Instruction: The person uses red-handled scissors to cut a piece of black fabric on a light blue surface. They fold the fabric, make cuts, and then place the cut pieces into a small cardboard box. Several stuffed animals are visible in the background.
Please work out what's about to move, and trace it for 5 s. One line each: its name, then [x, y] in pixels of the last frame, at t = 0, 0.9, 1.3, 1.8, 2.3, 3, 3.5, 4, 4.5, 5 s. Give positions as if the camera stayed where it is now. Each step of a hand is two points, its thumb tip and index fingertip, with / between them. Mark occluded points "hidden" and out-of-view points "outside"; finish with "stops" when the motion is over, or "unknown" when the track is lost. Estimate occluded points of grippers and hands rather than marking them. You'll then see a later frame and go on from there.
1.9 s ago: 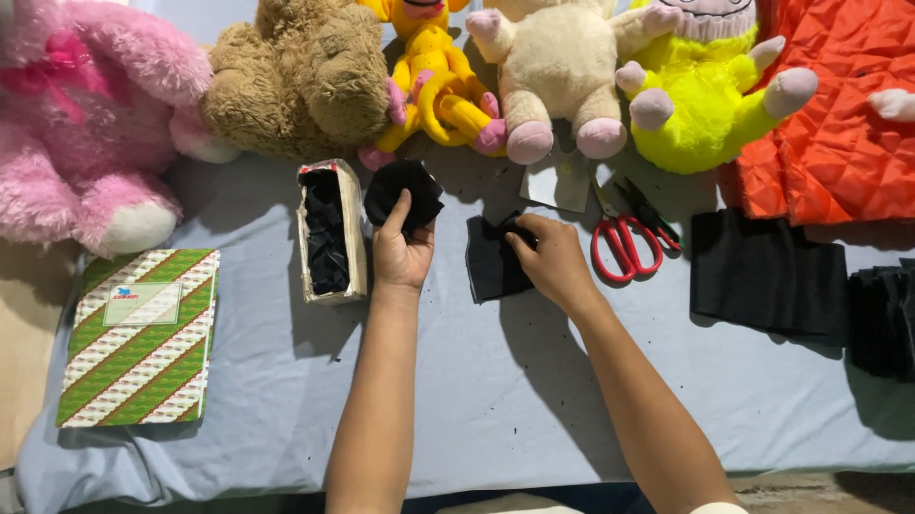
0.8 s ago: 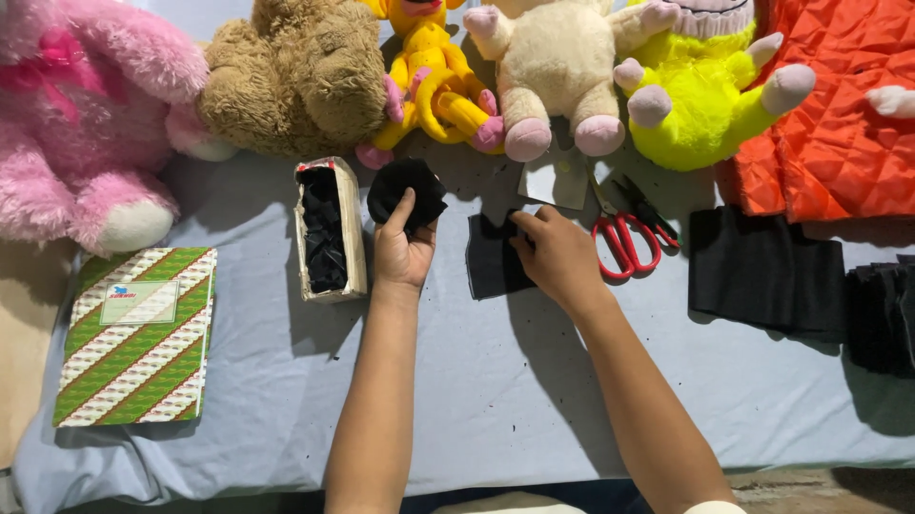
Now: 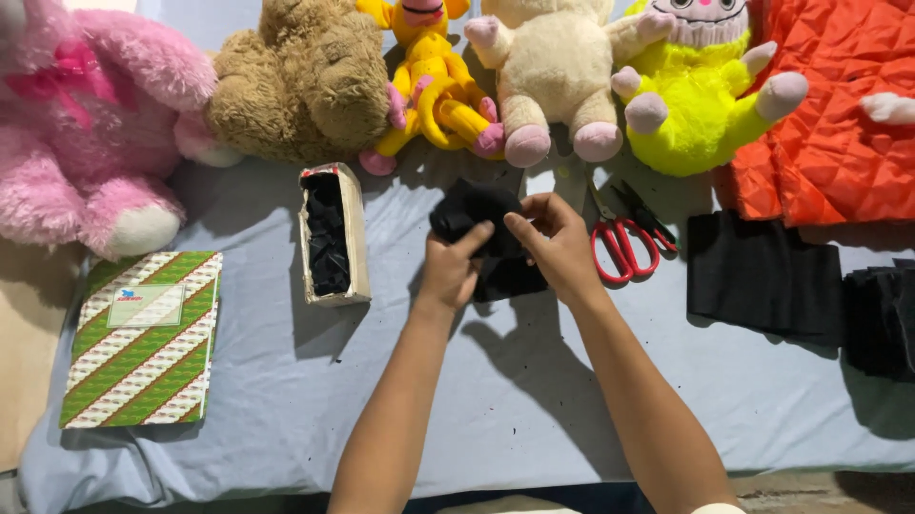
bunch of black fabric pieces: [469, 214] [446, 208] [426, 204] [428, 204] [428, 205] [429, 205] [472, 220] [450, 218] [421, 209] [421, 210]
black fabric cutout: [503, 228] [547, 216] [499, 254] [500, 257] hidden hidden hidden hidden hidden hidden
black fabric cutout: hidden hidden hidden hidden hidden hidden [511, 231] [532, 219] [496, 253] [498, 258]
left hand: [494, 222]/[478, 201] [429, 197]/[434, 194] [406, 190]/[411, 186] [407, 191]/[414, 186] [409, 193]/[416, 186] [412, 194]/[415, 187] [505, 234]/[486, 209] [452, 206]/[444, 200] [412, 197]/[408, 196] [414, 198]/[411, 193]
right hand: [508, 219]/[516, 210] [567, 193]/[559, 199] [512, 238]/[503, 223] [512, 226]/[510, 223] [490, 261]/[506, 267] [483, 279]/[489, 279] [514, 218]/[517, 222] [560, 196]/[552, 197] [508, 238]/[504, 231] [515, 245]/[511, 229]

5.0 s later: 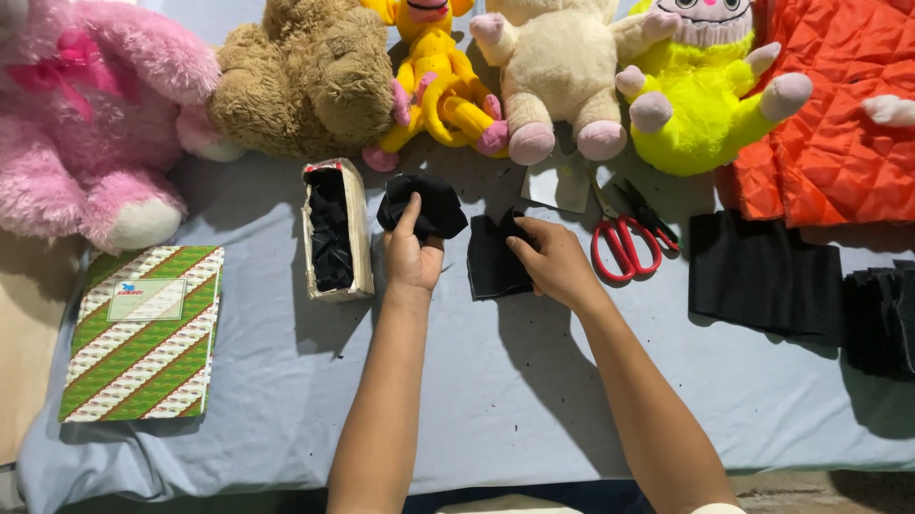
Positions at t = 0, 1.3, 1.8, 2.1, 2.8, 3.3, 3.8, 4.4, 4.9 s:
bunch of black fabric pieces: [423, 207] [422, 206] [462, 219] [471, 221] [411, 206] [416, 210] [425, 208] [467, 220] [457, 212]
black fabric cutout: hidden hidden hidden [509, 228] [535, 235] [499, 258] [500, 258] hidden hidden
left hand: [416, 195]/[412, 190] [411, 191]/[411, 184] [484, 219]/[468, 200] [500, 214]/[483, 201] [421, 189]/[407, 186] [433, 195]/[414, 188] [453, 200]/[428, 187] [472, 205]/[476, 197] [466, 205]/[456, 173]
right hand: [516, 243]/[513, 227] [505, 269]/[496, 237] [510, 222]/[510, 221] [521, 215]/[520, 214] [548, 208]/[545, 200] [518, 234]/[519, 227] [508, 222]/[523, 209] [527, 208]/[527, 212] [548, 201]/[547, 196]

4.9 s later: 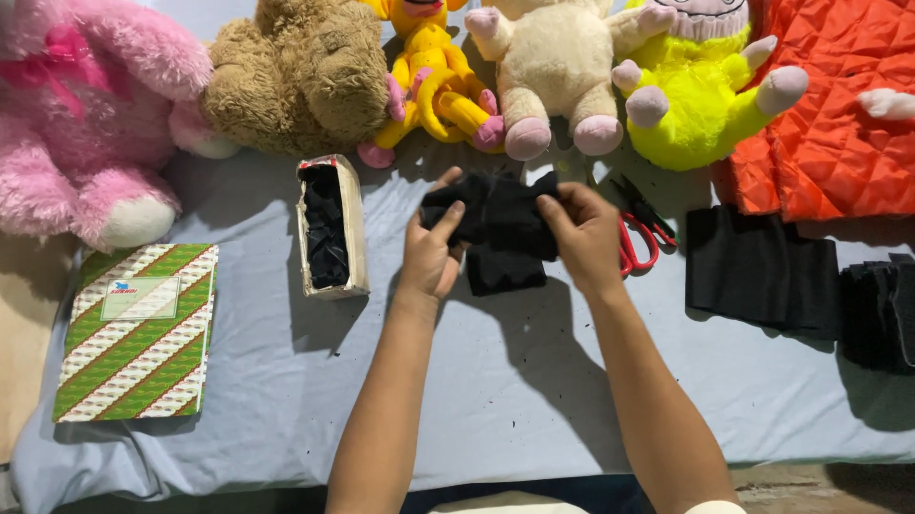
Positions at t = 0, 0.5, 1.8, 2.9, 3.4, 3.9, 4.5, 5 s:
bunch of black fabric pieces: [455, 210] [419, 199] [423, 203] [502, 217] [513, 222] [509, 244] [500, 251] hidden
black fabric cutout: [520, 217] [511, 240] [489, 253] hidden hidden hidden hidden hidden
left hand: [463, 203]/[453, 171] [423, 194]/[397, 162] [429, 197]/[404, 165] [499, 220]/[449, 157] [498, 225]/[456, 160] [440, 204]/[413, 167] [466, 218]/[443, 171] [479, 240]/[464, 182]
right hand: [545, 199]/[544, 193] [535, 216]/[532, 210] [495, 255]/[504, 248] [534, 205]/[528, 201] [544, 202]/[535, 191] [536, 216]/[527, 207] [518, 231]/[516, 219] [523, 236]/[526, 221]

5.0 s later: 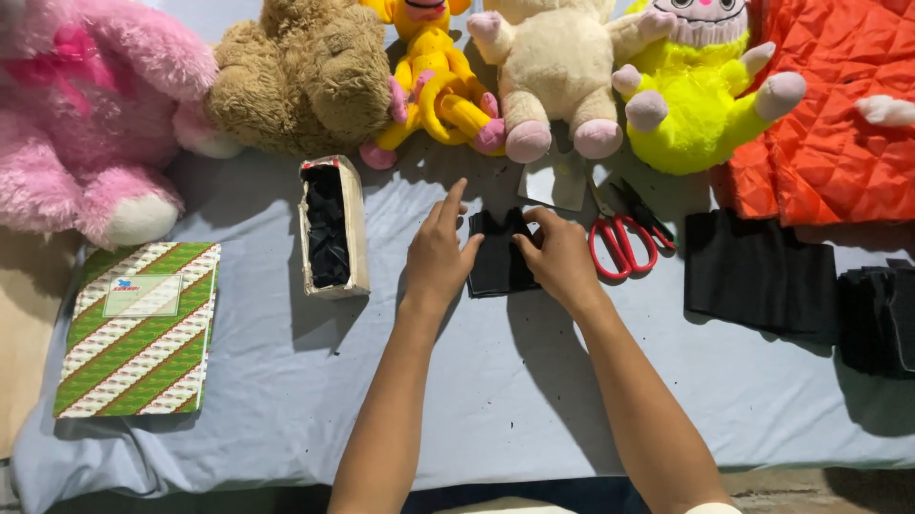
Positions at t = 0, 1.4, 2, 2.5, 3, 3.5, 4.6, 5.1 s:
stack of black fabric cutouts: [500, 256] [504, 262] [500, 258] [571, 211] [523, 243] [523, 242] [672, 250] [913, 294]
left hand: [477, 240]/[462, 183] [482, 240]/[472, 196] [481, 240]/[471, 198] [457, 198]/[532, 232] [474, 202]/[508, 216] [511, 223]/[506, 215] [622, 225]/[617, 213] [835, 262]/[817, 247]
right hand: [521, 237]/[524, 222] [506, 240]/[524, 236] [507, 238]/[511, 210] [551, 205]/[548, 198] [530, 226]/[534, 174] [539, 202]/[540, 184] [657, 209]/[669, 180] [871, 243]/[895, 213]

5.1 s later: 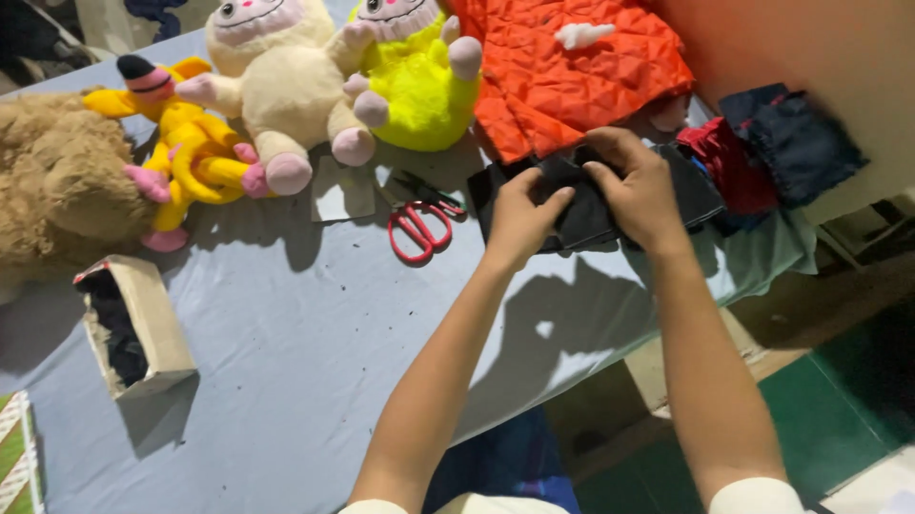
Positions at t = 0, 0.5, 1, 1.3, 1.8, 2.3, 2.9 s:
stack of black fabric cutouts: [579, 200] [690, 196] [688, 187] [684, 182] [647, 199] stops
left hand: [570, 187]/[562, 177] [672, 195]/[668, 185] [675, 190]/[664, 170] [674, 196]/[662, 166] [485, 218]/[484, 207] [325, 229]/[328, 225] [331, 228]/[332, 226]
right hand: [584, 162]/[585, 132] [696, 165]/[689, 132] [702, 158]/[698, 122] [713, 145]/[718, 116] [667, 147]/[676, 121] [454, 160]/[458, 157] [548, 184]/[560, 177]

